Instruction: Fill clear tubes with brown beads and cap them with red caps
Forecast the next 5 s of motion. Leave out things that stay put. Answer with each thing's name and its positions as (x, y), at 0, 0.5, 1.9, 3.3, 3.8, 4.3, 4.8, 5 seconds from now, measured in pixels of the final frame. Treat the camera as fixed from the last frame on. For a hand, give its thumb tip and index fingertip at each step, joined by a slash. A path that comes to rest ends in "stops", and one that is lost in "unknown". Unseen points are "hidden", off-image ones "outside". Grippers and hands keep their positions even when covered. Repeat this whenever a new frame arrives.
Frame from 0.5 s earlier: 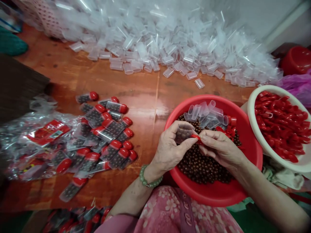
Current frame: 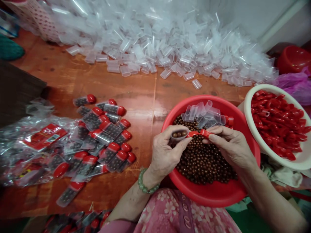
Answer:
clear plastic tube: (179, 136) (182, 139) (179, 138) (174, 141) (168, 137) (165, 138) (171, 140) (174, 139)
red cap: (205, 134) (196, 135) (187, 130) (173, 137) (171, 129) (168, 131) (173, 129) (176, 128)
left hand: (191, 137)/(189, 132) (193, 141)/(195, 135) (199, 147)/(198, 143) (200, 149)/(197, 150) (198, 143)/(199, 141) (199, 143)/(201, 138) (185, 140)/(200, 145) (187, 140)/(199, 146)
right hand: (208, 137)/(208, 135) (199, 137)/(194, 134) (198, 135)/(192, 121) (193, 143)/(180, 134) (179, 147)/(175, 120) (180, 147)/(175, 121) (178, 158)/(180, 122) (179, 152)/(179, 120)

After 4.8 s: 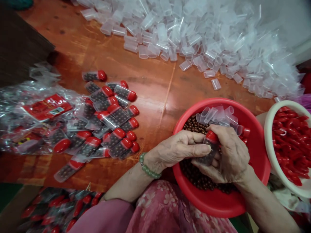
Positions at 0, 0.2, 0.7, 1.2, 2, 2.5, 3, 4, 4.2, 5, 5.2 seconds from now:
clear plastic tube: (208, 150) (208, 149) (211, 146) (212, 150) (205, 143) (207, 144) (214, 166) (87, 128) stops
red cap: (211, 137) (211, 136) (220, 140) (220, 145) (212, 131) (213, 132) (219, 151) (102, 123) stops
clear plastic tube: hidden hidden hidden hidden hidden hidden hidden (217, 129) (214, 131) (200, 143) (195, 147)
left hand: (215, 151)/(221, 156) (216, 150)/(221, 156) (220, 151)/(222, 158) (219, 156)/(221, 160) (213, 140)/(219, 150) (222, 141)/(222, 145) (227, 160)/(224, 156) (162, 131)/(168, 119) (207, 142)/(216, 138) (199, 128)/(208, 124) (203, 128)/(211, 126)
right hand: (192, 163)/(209, 127) (192, 156)/(205, 124) (216, 146)/(214, 129) (218, 151)/(220, 137) (194, 144)/(214, 118) (195, 151)/(209, 121) (200, 158)/(214, 134) (223, 134)/(215, 133) (214, 133)/(207, 131) (191, 148)/(187, 146) (196, 150)/(192, 147)

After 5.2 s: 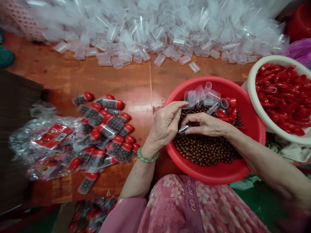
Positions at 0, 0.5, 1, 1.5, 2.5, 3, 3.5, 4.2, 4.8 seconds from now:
clear plastic tube: (184, 129) (186, 121) (185, 126) (184, 131) (185, 127) (190, 121) (201, 129) (199, 121) (198, 123)
left hand: (180, 110)/(190, 106) (180, 123)/(184, 108) (178, 120)/(184, 110) (178, 127)/(184, 115) (191, 129)/(195, 119) (201, 131)/(201, 112) (209, 131)/(210, 122) (209, 127)/(209, 119) (211, 137)/(207, 116)
right hand: (184, 132)/(182, 131) (191, 121)/(181, 115) (190, 131)/(186, 134) (185, 138)/(181, 136) (185, 133)/(180, 131) (197, 132)/(192, 133) (221, 108)/(217, 111) (220, 110)/(218, 110) (225, 104)/(227, 102)

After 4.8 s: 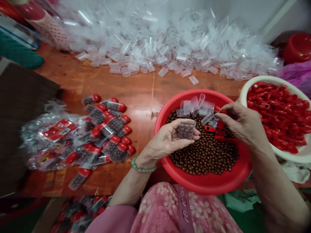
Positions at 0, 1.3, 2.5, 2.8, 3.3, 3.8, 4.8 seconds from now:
clear plastic tube: (187, 130) (181, 123) (183, 127) (185, 128) (184, 130) (184, 128) (184, 132)
red cap: (222, 113) (206, 120) (186, 121) (190, 123) (189, 125) (187, 121) (182, 122)
left hand: (196, 143)/(196, 124) (188, 132)/(188, 119) (187, 131)/(189, 131) (186, 131)/(194, 127) (186, 134)/(195, 122) (185, 129)/(193, 118) (190, 128)/(193, 122)
right hand: (216, 116)/(218, 114) (202, 123)/(200, 112) (181, 135)/(176, 113) (186, 128)/(176, 115) (189, 129)/(175, 118) (177, 142)/(179, 108) (177, 141)/(171, 114)

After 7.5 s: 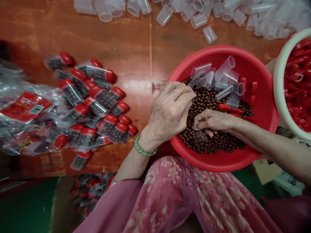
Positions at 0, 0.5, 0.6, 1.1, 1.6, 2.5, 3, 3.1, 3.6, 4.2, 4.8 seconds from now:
clear plastic tube: (199, 136) (207, 129) (206, 127) (195, 107) (211, 112) (194, 101) (194, 96) (194, 95) (200, 100) (204, 96) (199, 98)
red cap: hidden hidden hidden (223, 107) (224, 102) (209, 113) (208, 107) (208, 104) (235, 86) (228, 81) (221, 87)
left hand: (192, 105)/(197, 100) (205, 131)/(208, 125) (205, 129)/(211, 123) (200, 119)/(211, 109) (212, 121)/(215, 111) (211, 111)/(203, 100) (209, 104)/(203, 94) (208, 109)/(205, 92) (208, 106)/(208, 94) (211, 106)/(215, 94) (210, 103)/(214, 95)
right hand: (192, 131)/(200, 130) (196, 124)/(198, 127) (196, 120)/(198, 125) (228, 110)/(223, 107) (233, 108)/(229, 107) (215, 118)/(214, 113) (212, 115)/(205, 105) (211, 113)/(203, 101) (235, 91)/(225, 73) (226, 90)/(225, 59) (226, 94)/(215, 74)

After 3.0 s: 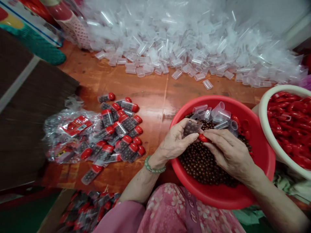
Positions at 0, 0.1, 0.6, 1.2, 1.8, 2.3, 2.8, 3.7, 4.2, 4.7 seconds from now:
clear plastic tube: (192, 129) (192, 128) (196, 132) (198, 130) (196, 130) (197, 129) (197, 131) (196, 136) (153, 130) (121, 120)
red cap: (203, 138) (203, 135) (220, 125) (214, 121) (210, 124) (211, 120) (202, 123) (200, 129) (152, 120) (124, 112)
left hand: (203, 136)/(200, 127) (202, 139)/(200, 127) (202, 138)/(203, 128) (203, 137)/(207, 129) (203, 135)/(208, 129) (204, 135)/(207, 130) (208, 137)/(208, 134) (208, 141)/(206, 139) (161, 125)/(159, 122) (160, 128)/(160, 112)
right hand: (208, 144)/(200, 136) (207, 142)/(199, 132) (221, 128)/(212, 116) (215, 126)/(209, 110) (215, 129)/(205, 117) (215, 121)/(211, 111) (205, 127)/(203, 117) (192, 141)/(198, 120) (207, 133)/(208, 117) (207, 110)/(214, 106)

